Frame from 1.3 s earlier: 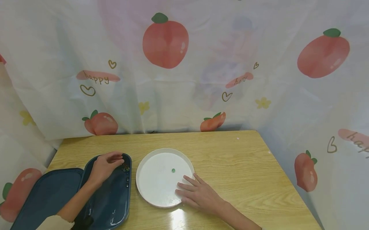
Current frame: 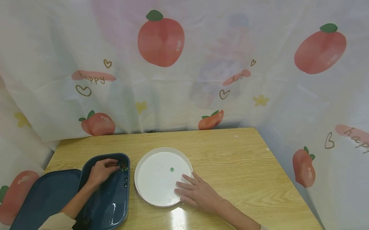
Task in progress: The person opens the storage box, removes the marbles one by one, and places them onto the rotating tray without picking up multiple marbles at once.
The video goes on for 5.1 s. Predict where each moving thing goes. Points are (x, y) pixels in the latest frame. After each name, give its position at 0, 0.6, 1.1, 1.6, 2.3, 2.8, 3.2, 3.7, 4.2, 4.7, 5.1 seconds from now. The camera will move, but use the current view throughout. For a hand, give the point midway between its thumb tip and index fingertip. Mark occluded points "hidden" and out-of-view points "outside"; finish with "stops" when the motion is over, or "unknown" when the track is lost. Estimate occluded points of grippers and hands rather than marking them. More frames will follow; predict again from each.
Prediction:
clear marble with dark swirl: hidden hidden hidden hidden (121, 165) (129, 157) (143, 156) (158, 162) (166, 166) (169, 171) (169, 173)
left hand: (126, 163) (126, 165) (127, 165) (128, 166) (128, 162) (136, 155) (149, 155) (164, 162) (173, 165) (176, 169) (176, 171)

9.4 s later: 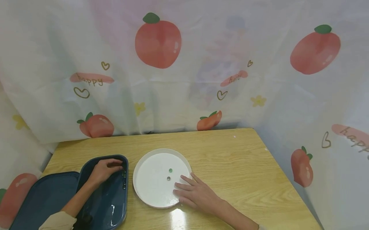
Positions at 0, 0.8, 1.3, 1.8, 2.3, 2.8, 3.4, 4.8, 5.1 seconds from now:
red-orange glass marble: hidden hidden hidden hidden (122, 168) (121, 163) (127, 155) (166, 167) (167, 170)
left hand: (130, 164) (130, 165) (130, 166) (130, 166) (130, 166) (129, 162) (135, 154) (172, 166) (173, 169)

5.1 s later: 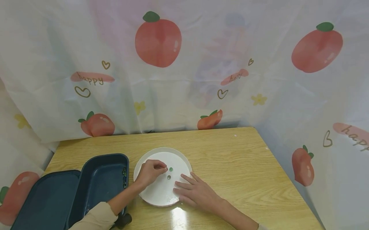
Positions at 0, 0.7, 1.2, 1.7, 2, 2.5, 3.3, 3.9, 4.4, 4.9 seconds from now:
left hand: (173, 168) (174, 171) (175, 171) (175, 171) (175, 170) (175, 164) (145, 156) (131, 159) (131, 161) (133, 165)

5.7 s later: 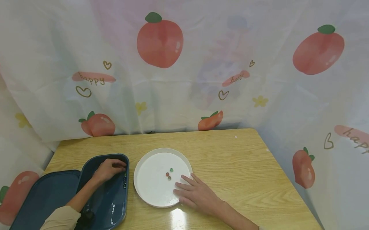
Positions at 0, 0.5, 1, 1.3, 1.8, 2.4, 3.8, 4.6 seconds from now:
dark red swirled glass marble: hidden (124, 168) (124, 167) (120, 164) (124, 159) (143, 158) (167, 167) (167, 169)
left hand: (133, 167) (133, 166) (132, 164) (128, 161) (131, 156) (150, 156) (173, 166) (173, 168)

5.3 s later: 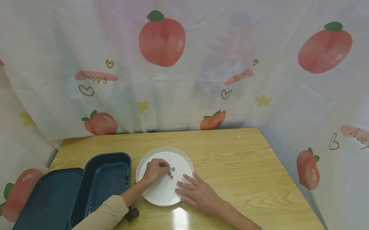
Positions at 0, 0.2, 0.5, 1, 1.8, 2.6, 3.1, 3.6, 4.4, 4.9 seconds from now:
dark glass marble: hidden hidden hidden hidden hidden hidden hidden (126, 169) (124, 161) (133, 154)
left hand: (176, 167) (176, 166) (174, 160) (158, 152) (134, 161) (136, 166) (134, 168) (135, 168) (131, 159) (139, 153)

